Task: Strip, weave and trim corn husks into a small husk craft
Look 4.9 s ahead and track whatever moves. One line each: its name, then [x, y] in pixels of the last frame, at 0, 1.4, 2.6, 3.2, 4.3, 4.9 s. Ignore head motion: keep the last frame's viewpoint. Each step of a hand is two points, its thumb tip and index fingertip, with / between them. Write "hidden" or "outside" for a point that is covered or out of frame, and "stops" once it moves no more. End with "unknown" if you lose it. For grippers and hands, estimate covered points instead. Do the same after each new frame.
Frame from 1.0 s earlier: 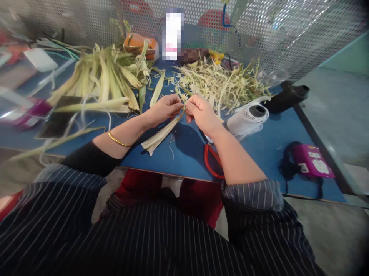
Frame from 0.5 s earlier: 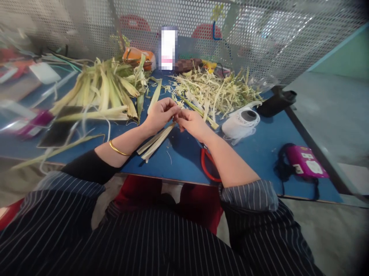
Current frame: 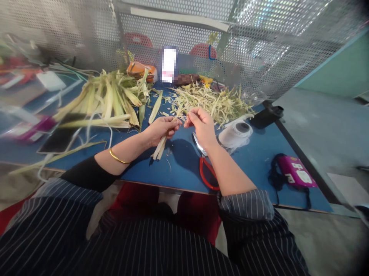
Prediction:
bundle of pale corn husk strips: [163, 141] [154, 124] [161, 110] [161, 110] [160, 141] [163, 135]
scissors with red and yellow handles: [205, 163] [207, 160] [185, 158] [183, 154] [190, 149] [190, 149]
left hand: [183, 123]/[181, 125] [173, 108]/[164, 115] [169, 110]/[167, 114] [167, 112]/[166, 117] [176, 114]/[171, 120] [169, 114]/[171, 117]
right hand: [189, 112]/[188, 118] [211, 165]/[213, 152] [201, 135]/[166, 147] [191, 130]/[164, 142] [164, 121]/[170, 127] [208, 113]/[213, 99]

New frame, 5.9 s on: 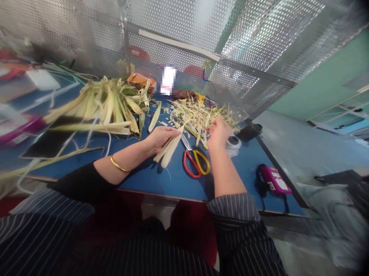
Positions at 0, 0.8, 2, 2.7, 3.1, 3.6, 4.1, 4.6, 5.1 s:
bundle of pale corn husk strips: [171, 145] [172, 143] [182, 139] [183, 138] [172, 139] [171, 147] [169, 150] [185, 152] [188, 109]
left hand: [181, 133]/[180, 135] [179, 132]/[180, 133] [183, 137]/[181, 138] [181, 129]/[179, 138] [170, 119]/[176, 131] [184, 133]/[181, 136] [182, 129]/[181, 130] [186, 136]/[188, 131] [184, 134]/[183, 136]
right hand: [216, 115]/[211, 121] [207, 117]/[205, 116] [193, 120]/[193, 126] [194, 119]/[193, 125] [189, 120]/[188, 123] [185, 124]/[183, 127] [186, 124]/[186, 127] [182, 128]/[182, 129] [180, 128]/[182, 133]

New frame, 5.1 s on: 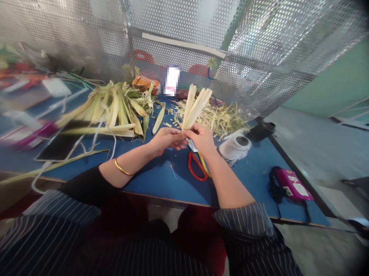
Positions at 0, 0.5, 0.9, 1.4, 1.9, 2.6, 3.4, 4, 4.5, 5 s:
bundle of pale corn husk strips: [192, 110] [192, 108] [190, 109] [175, 117] [175, 120] [189, 123] [188, 125] [189, 124] [188, 126] [186, 126]
left hand: [188, 135]/[188, 138] [190, 137]/[190, 143] [190, 135]/[190, 142] [178, 125]/[184, 129] [178, 124]/[181, 126] [185, 129]/[188, 134] [182, 128]/[184, 132] [182, 130]/[185, 132] [183, 135]/[187, 136] [182, 133]/[187, 134]
right hand: [184, 130]/[186, 134] [185, 128]/[187, 135] [190, 125]/[190, 130] [186, 128]/[186, 128] [186, 130]/[180, 129] [193, 123]/[193, 124] [198, 122]/[198, 127] [202, 120]/[204, 124] [197, 123]/[198, 123] [170, 148]/[170, 150]

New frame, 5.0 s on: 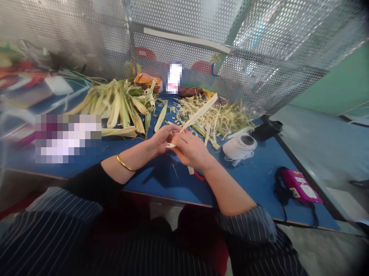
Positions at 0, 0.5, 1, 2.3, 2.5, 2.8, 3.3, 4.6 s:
bundle of pale corn husk strips: [188, 124] [179, 125] [180, 131] [182, 137] [181, 138] [179, 138] [173, 128] [184, 139]
left hand: [184, 131]/[189, 133] [181, 127]/[184, 126] [182, 129]/[184, 130] [186, 131]/[191, 135] [188, 133]/[190, 139] [184, 131]/[186, 135] [174, 119]/[178, 122] [191, 140]/[193, 143]
right hand: [171, 147]/[172, 149] [180, 133]/[183, 135] [186, 140]/[188, 146] [188, 130]/[187, 136] [190, 132]/[189, 135] [193, 129]/[196, 135] [215, 112]/[214, 113] [190, 127]/[187, 131]

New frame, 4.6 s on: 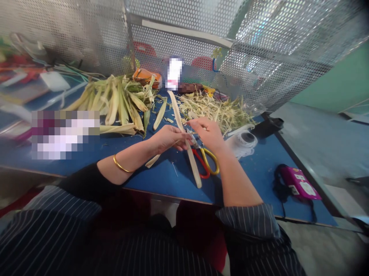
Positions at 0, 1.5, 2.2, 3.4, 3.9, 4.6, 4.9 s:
bundle of pale corn husk strips: [183, 136] [184, 126] [183, 130] [188, 130] [186, 130] [187, 137] [187, 136]
left hand: [191, 137]/[192, 141] [181, 126]/[185, 125] [181, 121]/[187, 124] [189, 133]/[190, 140] [181, 128]/[182, 129] [189, 137]/[188, 140] [187, 140]/[188, 143]
right hand: [189, 124]/[186, 128] [183, 130]/[181, 132] [184, 126]/[185, 131] [190, 124]/[192, 133] [193, 129]/[188, 127] [185, 134]/[187, 133] [186, 133]/[188, 136]

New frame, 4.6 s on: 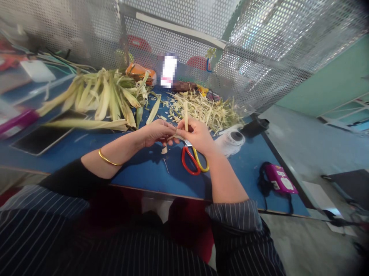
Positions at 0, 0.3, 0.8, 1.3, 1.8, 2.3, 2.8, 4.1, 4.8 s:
bundle of pale corn husk strips: [179, 134] [179, 134] [183, 127] [183, 126] [179, 125] [179, 126] [179, 128] [184, 140] [184, 131]
left hand: [181, 135]/[180, 138] [179, 137]/[180, 140] [186, 132]/[182, 137] [182, 128]/[183, 131] [182, 126]/[181, 131] [184, 129]/[181, 135] [184, 131]/[181, 136] [185, 148]/[180, 152] [189, 139]/[186, 146]
right hand: [177, 131]/[179, 130] [178, 130]/[180, 133] [185, 117]/[184, 121] [216, 107]/[202, 107] [187, 121]/[184, 122] [184, 124]/[184, 125] [183, 124]/[185, 126] [183, 120]/[185, 126] [194, 113]/[192, 114]

